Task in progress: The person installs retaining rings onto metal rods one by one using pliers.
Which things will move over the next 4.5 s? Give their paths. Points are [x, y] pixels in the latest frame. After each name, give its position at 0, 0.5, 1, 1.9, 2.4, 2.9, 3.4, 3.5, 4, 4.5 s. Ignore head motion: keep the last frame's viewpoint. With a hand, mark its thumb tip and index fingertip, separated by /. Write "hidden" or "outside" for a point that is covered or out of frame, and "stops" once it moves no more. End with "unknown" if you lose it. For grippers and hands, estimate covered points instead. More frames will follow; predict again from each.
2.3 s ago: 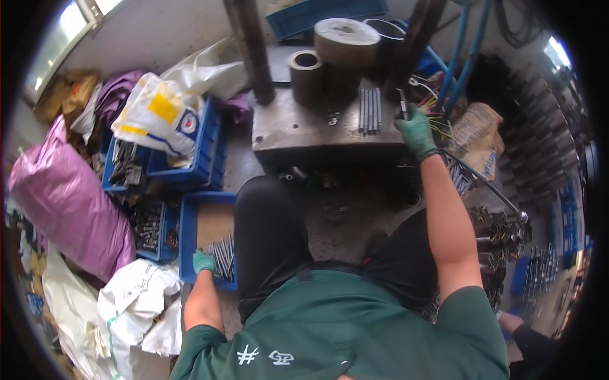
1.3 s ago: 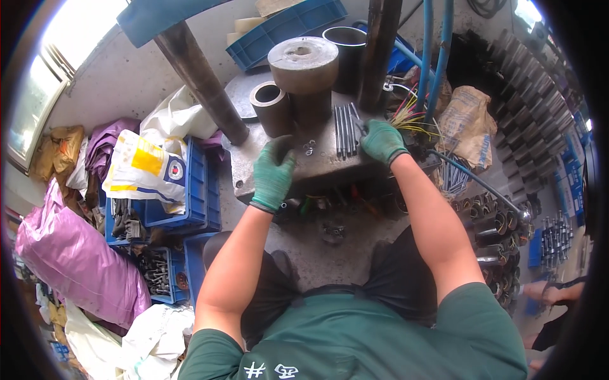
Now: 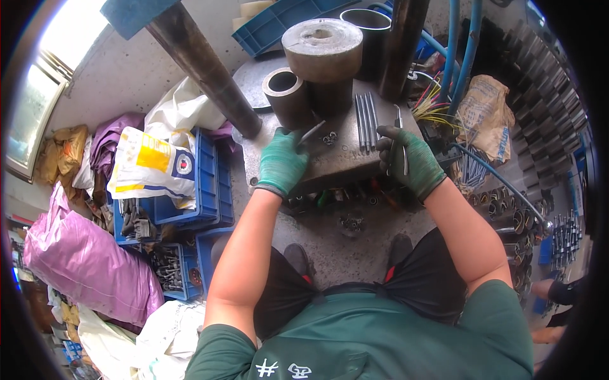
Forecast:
bent-nose retaining ring pliers: [401, 135] [399, 136] [395, 127] [347, 162] [352, 155] [368, 153] [364, 166] [367, 156] [351, 174] [349, 172]
thin steel rod: [307, 137] [310, 151] [327, 176] [298, 150] [311, 146] [329, 153] [342, 158] [343, 147] [348, 150] [336, 143]
left hand: [302, 148]/[300, 133] [314, 162]/[303, 144] [321, 182]/[321, 167] [311, 153]/[313, 159] [317, 155]/[319, 156] [319, 167]/[318, 150] [327, 175]/[330, 153] [325, 179]/[334, 150] [317, 170]/[332, 154] [308, 159]/[327, 143]
right hand: [389, 128]/[382, 133] [400, 121]/[385, 132] [394, 138]/[387, 133] [362, 174]/[348, 150] [373, 170]/[356, 146] [381, 170]/[367, 144] [383, 184]/[363, 158] [381, 176]/[364, 152] [368, 192]/[349, 174] [359, 189]/[346, 165]

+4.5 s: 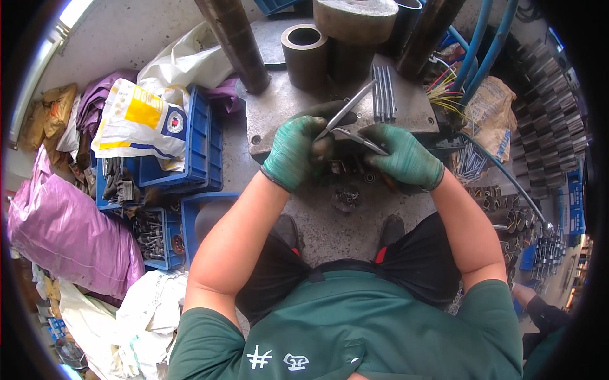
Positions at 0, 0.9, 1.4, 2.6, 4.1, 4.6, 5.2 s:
bent-nose retaining ring pliers: [363, 141] [350, 143] [402, 97] [363, 120] [396, 115] [395, 129] [381, 145]
thin steel rod: [343, 113] [296, 88] [318, 91] [303, 101] [341, 115] [349, 126] [351, 135]
left hand: [321, 121]/[342, 107] [289, 95]/[302, 80] [309, 107]/[325, 85] [322, 111]/[329, 114] [331, 126]/[335, 107] [333, 136]/[345, 114] [344, 133]/[353, 126]
right hand: [372, 159]/[359, 133] [358, 145]/[360, 136] [375, 123]/[378, 114] [384, 146]/[371, 106] [404, 136]/[393, 107] [406, 149]/[389, 121] [395, 162]/[377, 136]

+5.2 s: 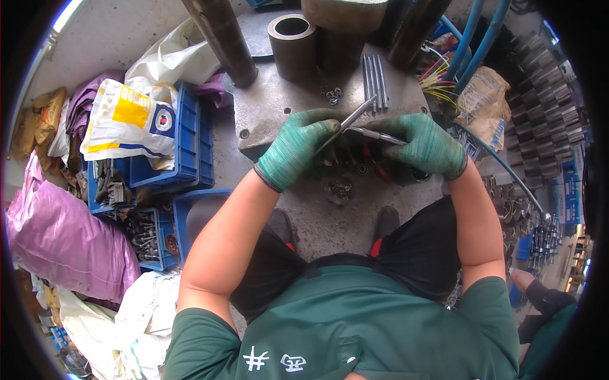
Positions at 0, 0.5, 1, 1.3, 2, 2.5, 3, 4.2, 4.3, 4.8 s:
bent-nose retaining ring pliers: [374, 135] [375, 122] [391, 82] [392, 82] [394, 80] [405, 89] [410, 91] [371, 107] [371, 108] [360, 112]
thin steel rod: [344, 125] [328, 117] [266, 87] [255, 92] [250, 104] stops
thin steel rod: [383, 82] [383, 82] [383, 82] [383, 82] [363, 84] [327, 85] [328, 93] [308, 81] [308, 81] [314, 90]
left hand: [335, 123]/[345, 117] [326, 112]/[335, 108] [267, 100]/[266, 82] [246, 110]/[257, 94] [327, 101]/[327, 90] [320, 96]/[322, 85] [321, 102]/[323, 90] [320, 94]/[320, 88] [321, 95]/[322, 89] [326, 105]/[332, 96]
right hand: [390, 152]/[370, 126] [382, 151]/[363, 131] [388, 92]/[394, 77] [392, 95]/[400, 80] [380, 105]/[376, 88] [393, 101]/[389, 89] [400, 100]/[393, 91] [381, 137]/[371, 97] [383, 138]/[372, 97] [383, 130]/[367, 101]

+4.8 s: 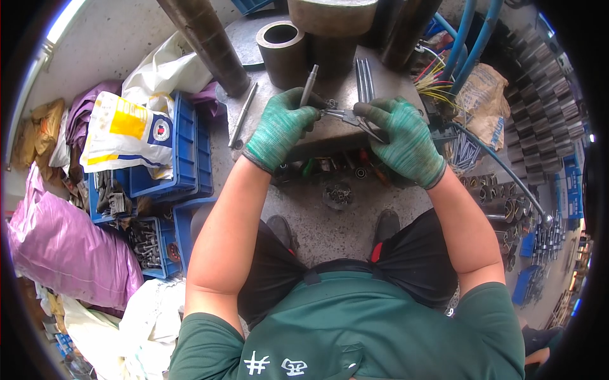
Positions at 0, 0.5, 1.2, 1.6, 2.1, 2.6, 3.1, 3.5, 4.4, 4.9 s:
bent-nose retaining ring pliers: [352, 119] [351, 121] [373, 113] [372, 119] [360, 135] [355, 137] [351, 134] [372, 106] [338, 151] [395, 96]
thin steel rod: [305, 98] [306, 98] [324, 110] [337, 112] [342, 115] [340, 114] [331, 106] [298, 87] [314, 117] [316, 127]
left hand: [317, 113]/[323, 103] [317, 115]/[323, 105] [318, 120]/[320, 99] [321, 139]/[337, 106] [319, 119]/[338, 105] [312, 124]/[337, 106] [307, 114]/[333, 97] [288, 99]/[308, 77] [319, 131]/[309, 116] [316, 133]/[315, 124]
right hand: [376, 135]/[359, 107] [378, 133]/[356, 109] [389, 132]/[376, 105] [388, 144]/[370, 115] [379, 155]/[358, 128] [377, 154]/[355, 129] [367, 160]/[346, 130] [371, 135]/[359, 119] [359, 160]/[345, 139] [389, 119]/[384, 92]

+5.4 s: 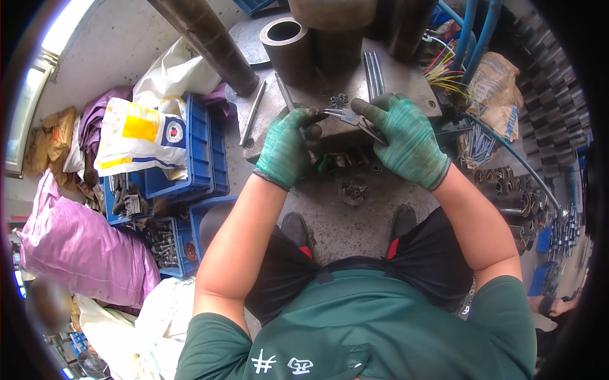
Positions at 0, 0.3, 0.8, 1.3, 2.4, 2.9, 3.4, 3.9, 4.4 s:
bent-nose retaining ring pliers: [352, 118] [348, 118] [348, 117] [381, 95] [370, 136] [372, 137] [371, 140] [409, 78] [387, 80]
thin steel rod: [290, 106] [290, 107] [289, 107] [318, 99] [339, 131] [340, 131] [335, 133] [246, 93] [257, 96]
left hand: [308, 110]/[313, 111] [313, 111]/[313, 111] [312, 112]/[313, 111] [309, 114]/[315, 97] [335, 125]/[340, 122] [340, 123]/[345, 129] [333, 125]/[344, 126] [251, 102]/[248, 94] [254, 106]/[254, 91]
right hand: [382, 135]/[355, 101] [375, 137]/[352, 104] [374, 135]/[351, 102] [391, 118]/[380, 90] [395, 152]/[370, 127] [396, 153]/[371, 127] [393, 163]/[368, 135] [403, 101]/[403, 83] [390, 91]/[393, 76]

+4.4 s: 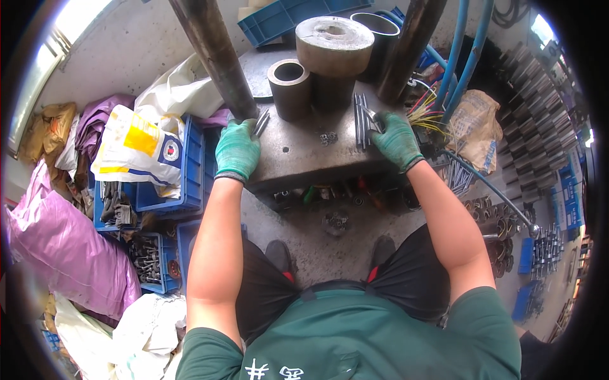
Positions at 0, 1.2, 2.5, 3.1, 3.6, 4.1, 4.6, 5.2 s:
bent-nose retaining ring pliers: [373, 120] [364, 120] [377, 120] [380, 136] [391, 130] [381, 132] [357, 145] [342, 149]
thin steel rod: [366, 122] [366, 122] [380, 121] [362, 130] [312, 125] [324, 138] [304, 124] [304, 146]
left hand: [252, 136]/[253, 122] [318, 150]/[321, 139] [299, 141]/[309, 127] [327, 141]/[330, 132] [308, 138]/[310, 126] [314, 145]/[315, 131] [306, 132]/[303, 127] [308, 140]/[312, 139]
right hand: [375, 130]/[378, 117] [368, 133]/[372, 125] [379, 131]/[384, 125] [366, 141]/[364, 135] [378, 128]/[374, 132] [384, 135]/[375, 137] [369, 166]/[360, 131] [365, 163]/[346, 137]

